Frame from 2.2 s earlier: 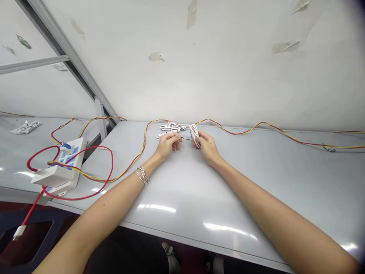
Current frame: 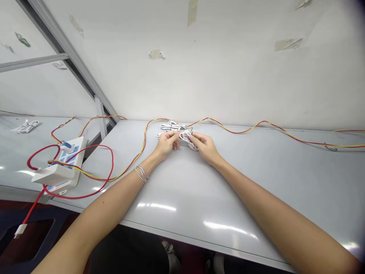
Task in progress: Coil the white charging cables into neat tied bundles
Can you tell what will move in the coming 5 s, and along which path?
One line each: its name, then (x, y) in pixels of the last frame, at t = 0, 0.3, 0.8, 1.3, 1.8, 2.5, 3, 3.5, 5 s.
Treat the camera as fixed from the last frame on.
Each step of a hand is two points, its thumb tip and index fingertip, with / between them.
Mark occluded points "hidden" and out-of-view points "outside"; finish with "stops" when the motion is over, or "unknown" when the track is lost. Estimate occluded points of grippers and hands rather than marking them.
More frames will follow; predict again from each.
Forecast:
coiled white charging cable: (188, 139) (189, 140) (191, 144) (191, 146) (189, 146) (185, 145) (180, 144) (178, 142) hidden
black twist tie: hidden hidden hidden hidden hidden hidden (187, 143) (192, 133) hidden
left hand: (182, 135)/(182, 138) (183, 134)/(182, 137) (185, 134)/(183, 139) (187, 138)/(185, 138) (187, 140)/(186, 136) (186, 142)/(185, 134) (183, 142)/(178, 132) (181, 136)/(180, 130) unknown
right hand: (190, 137)/(184, 137) (191, 134)/(189, 133) (191, 136)/(190, 136) (191, 137)/(190, 135) (190, 136)/(191, 137) (187, 140)/(188, 140) (186, 143)/(189, 144) (192, 134)/(194, 136) (187, 142)/(185, 139)

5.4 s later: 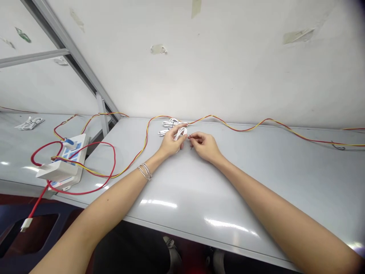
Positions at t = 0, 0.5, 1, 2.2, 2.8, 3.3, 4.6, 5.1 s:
coiled white charging cable: (181, 134) (180, 133) (186, 141) (189, 136) (190, 130) (189, 133) (185, 130) (189, 132)
left hand: (190, 135)/(188, 125) (189, 134)/(183, 128) (191, 136)/(193, 130) (183, 135)/(187, 130) (188, 132)/(185, 141) (191, 135)/(191, 138) (188, 136)/(189, 133) (193, 139)/(195, 136)
right hand: (190, 139)/(187, 139) (190, 142)/(187, 141) (189, 136)/(186, 133) (194, 137)/(191, 124) (191, 133)/(189, 140) (190, 134)/(187, 128) (189, 137)/(192, 138) (191, 135)/(192, 131)

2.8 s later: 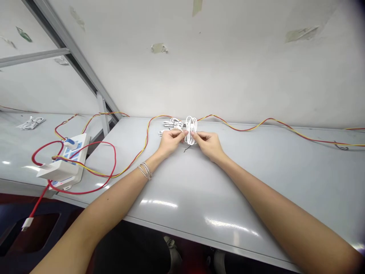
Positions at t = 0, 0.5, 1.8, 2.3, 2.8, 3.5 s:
left hand: (188, 131)/(185, 141) (192, 134)/(192, 138) (189, 135)/(190, 132) (194, 139)/(196, 136) (194, 140)/(198, 134) (187, 130)/(190, 135)
right hand: (192, 132)/(190, 139) (191, 134)/(187, 128) (190, 137)/(193, 137) (191, 134)/(193, 131) (191, 136)/(194, 133) (191, 143)/(192, 143)

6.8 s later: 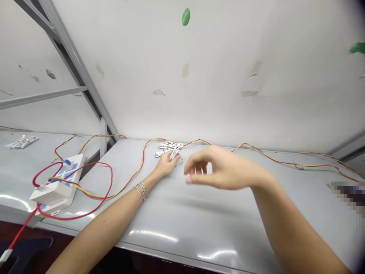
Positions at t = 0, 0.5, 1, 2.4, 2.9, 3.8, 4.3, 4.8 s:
right hand: (187, 167)/(190, 167) (181, 159)/(181, 162) (184, 155)/(185, 157) (181, 160)/(179, 158) (180, 158)/(182, 159) (181, 160)/(181, 158) (179, 159)/(185, 159) (180, 158)/(183, 160)

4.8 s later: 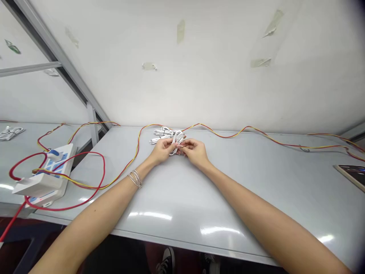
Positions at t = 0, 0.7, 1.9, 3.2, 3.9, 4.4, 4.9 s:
coiled white charging cable: (176, 142) (176, 142) (178, 142) (181, 141) (182, 140) stops

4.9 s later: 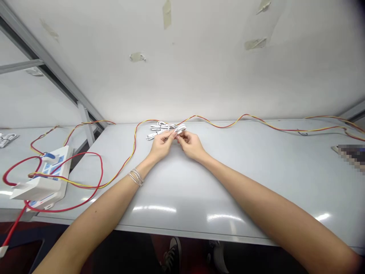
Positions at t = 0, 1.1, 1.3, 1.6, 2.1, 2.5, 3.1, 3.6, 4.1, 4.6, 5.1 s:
coiled white charging cable: (179, 131) (175, 135) (174, 137) (177, 142) (176, 142) (172, 141) (171, 140) (171, 140) (172, 140) (174, 142) (171, 141)
black twist tie: hidden (176, 134) (175, 136) (173, 139) hidden hidden hidden hidden hidden (175, 141) (173, 140)
left hand: (177, 133)/(180, 135) (173, 132)/(173, 138) (174, 135)/(173, 140) (176, 140)/(175, 146) (178, 140)/(174, 141) (177, 139)/(171, 140) (177, 137)/(173, 139) (177, 137)/(173, 138) (176, 136)/(173, 138) (177, 137)/(176, 140) (175, 136)/(173, 139)

